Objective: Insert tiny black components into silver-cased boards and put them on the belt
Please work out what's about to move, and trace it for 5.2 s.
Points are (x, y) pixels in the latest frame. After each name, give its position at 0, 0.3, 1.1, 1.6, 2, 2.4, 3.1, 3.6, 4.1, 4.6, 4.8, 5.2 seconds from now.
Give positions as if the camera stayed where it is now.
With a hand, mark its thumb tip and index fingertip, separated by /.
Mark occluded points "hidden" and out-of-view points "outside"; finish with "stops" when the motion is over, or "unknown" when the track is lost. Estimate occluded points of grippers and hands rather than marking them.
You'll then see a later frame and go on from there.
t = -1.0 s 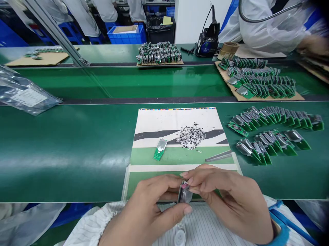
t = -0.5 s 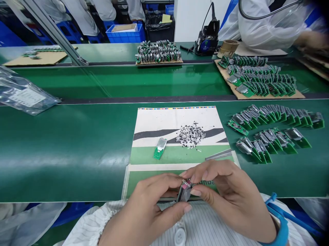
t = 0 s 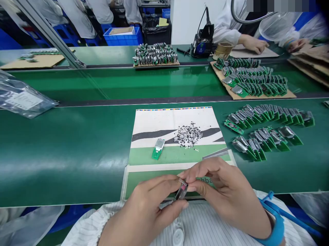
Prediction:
silver-cased green circuit board: (181, 191) (180, 191) (300, 142) (311, 132) (305, 138) stops
silver-cased green circuit board: (158, 148) (158, 148) (160, 141) (155, 158) (166, 166) (161, 172) (175, 184) (177, 187) (173, 188) (170, 188) stops
tiny black component: hidden hidden hidden hidden hidden hidden (190, 170) (185, 175) (179, 175) (176, 175) stops
left hand: (183, 202)/(190, 190) (183, 197)/(190, 190) (164, 147)/(165, 139) (160, 160)/(163, 154) (163, 168)/(163, 145) (163, 172)/(166, 165) (180, 186)/(183, 173) (182, 192)/(189, 176) (183, 195)/(185, 180) (181, 195)/(183, 182) stops
right hand: (191, 180)/(192, 181) (191, 177)/(195, 180) (295, 139)/(296, 134) (318, 118)/(312, 126) (197, 148)/(198, 150) (196, 148)/(196, 152) (191, 169)/(189, 172) (198, 177)/(196, 183) (194, 179)/(188, 189) (191, 177)/(185, 187) (189, 176)/(182, 185) (190, 179)/(182, 187)

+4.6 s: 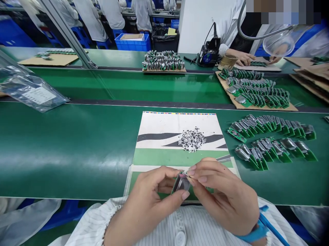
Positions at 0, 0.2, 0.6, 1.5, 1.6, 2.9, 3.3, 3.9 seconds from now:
left hand: (187, 194)/(190, 183) (187, 193)/(188, 181) (187, 193)/(188, 181) (186, 193)/(186, 181) (185, 191)/(187, 179) (186, 193)/(188, 184) (183, 188)/(187, 181) (182, 186)/(189, 183)
right hand: (198, 177)/(195, 184) (197, 176)/(192, 183) (197, 179)/(191, 185) (197, 180)/(191, 187) (196, 180)/(189, 188) (194, 179)/(199, 170) (193, 178)/(197, 171) (192, 184)/(195, 169)

